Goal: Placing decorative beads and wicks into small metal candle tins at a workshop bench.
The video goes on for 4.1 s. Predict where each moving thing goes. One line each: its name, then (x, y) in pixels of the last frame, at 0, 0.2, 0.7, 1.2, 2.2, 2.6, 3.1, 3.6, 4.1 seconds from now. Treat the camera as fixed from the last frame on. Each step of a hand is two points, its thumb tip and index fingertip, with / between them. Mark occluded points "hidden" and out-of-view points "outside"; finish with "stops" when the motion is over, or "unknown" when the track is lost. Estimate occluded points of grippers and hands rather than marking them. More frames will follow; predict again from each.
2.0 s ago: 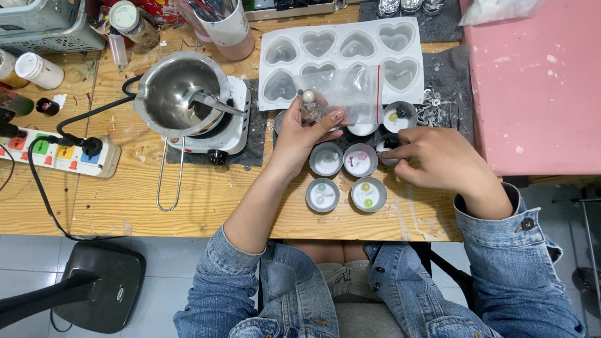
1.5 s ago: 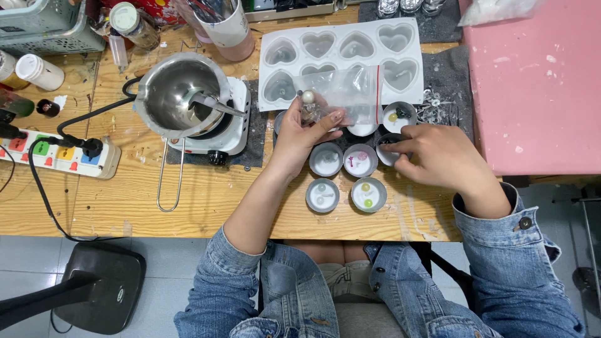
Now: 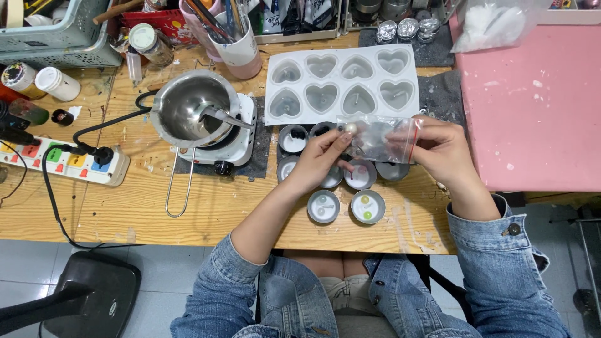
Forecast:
clear zip bag of beads: (379, 139) (382, 140) (383, 144) (381, 146) (388, 141) (385, 144) (384, 148) stops
left hand: (346, 138)/(360, 133) (350, 141)/(360, 136) (357, 159)/(360, 137) (361, 156)/(366, 142) (355, 149)/(362, 143) (358, 153)/(363, 147) (354, 146)/(360, 138) (355, 147)/(360, 142) (357, 151)/(352, 147)
right hand: (398, 149)/(390, 135) (396, 153)/(388, 139) (396, 160)/(383, 147) (381, 164)/(376, 147) (388, 149)/(386, 134) (385, 153)/(383, 143) (392, 163)/(381, 152) (381, 157)/(375, 143) (379, 151)/(376, 140)

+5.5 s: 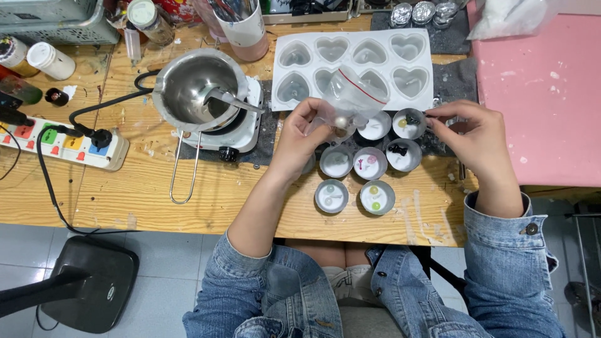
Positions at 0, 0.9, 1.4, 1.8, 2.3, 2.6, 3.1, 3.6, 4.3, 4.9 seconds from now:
clear zip bag of beads: (351, 100) (273, 171) (284, 166) (275, 166) (276, 166) (275, 163) (278, 162) (331, 138) (401, 142) (391, 146)
small black bead: (425, 115) (314, 134) (292, 140) (292, 140) hidden hidden hidden hidden hidden hidden
left hand: (330, 128)/(330, 112) (274, 181)/(266, 164) (282, 177)/(274, 164) (274, 176)/(266, 158) (274, 174)/(267, 157) (274, 174)/(267, 158) (276, 173)/(269, 156) (320, 166)/(315, 147) (389, 134)/(394, 123) (381, 130)/(385, 122)
right hand: (431, 122)/(430, 112) (327, 136)/(323, 128) (320, 131)/(316, 128) (326, 146)/(311, 143) (324, 141)/(311, 138) (327, 139)/(313, 134) (326, 141)/(313, 135) (360, 160)/(349, 134) (411, 129)/(405, 128) (413, 129)/(396, 123)

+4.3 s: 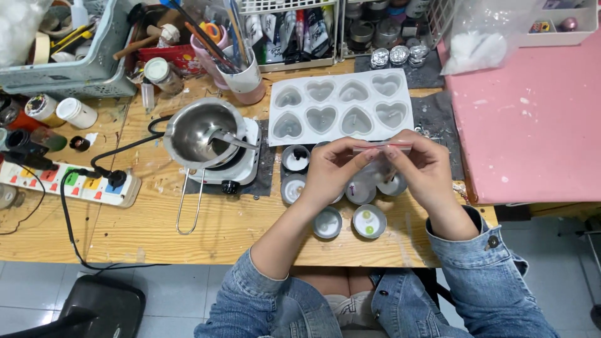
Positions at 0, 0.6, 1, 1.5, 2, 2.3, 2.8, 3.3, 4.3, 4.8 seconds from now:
clear zip bag of beads: (378, 162) (370, 167) (498, 114) (487, 117) stops
metal candle tin with black beads: (391, 181) (391, 181) (391, 181) (391, 181) (391, 176) (392, 175) (405, 184) (398, 185) stops
left hand: (370, 156)/(374, 146) (363, 152)/(366, 145) (338, 139)/(349, 130) (323, 146)/(327, 140) (327, 171)/(327, 162) (327, 170)/(327, 163) (327, 171)/(327, 164) (322, 163)/(322, 152) (307, 176)/(303, 161) (317, 173)/(314, 166)
right hand: (390, 151)/(384, 150) (390, 150)/(375, 146) (527, 85)/(518, 86) (510, 88)/(525, 76) (390, 197)/(408, 163) (390, 192)/(413, 162) (407, 202)/(423, 167) (394, 161)/(393, 130) (325, 168)/(335, 139) (327, 158)/(337, 134)

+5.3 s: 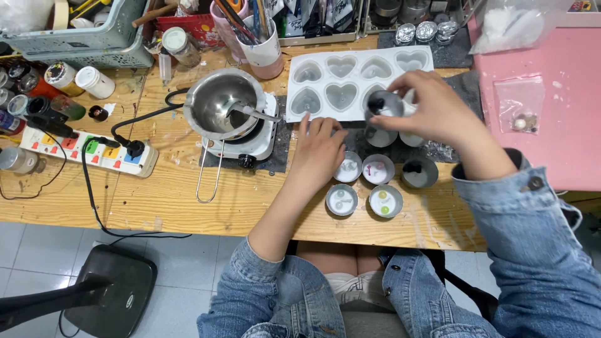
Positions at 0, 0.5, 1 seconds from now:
metal candle tin with black ornament: (384, 107) (420, 115) (388, 131)
metal candle tin with grey bead: (380, 135) (381, 131) (345, 127)
left hand: (342, 150)/(341, 137) (383, 148)/(366, 121) (351, 143)/(335, 112)
right hand: (375, 126)/(393, 94) (410, 128)/(428, 102) (381, 148)/(395, 118)

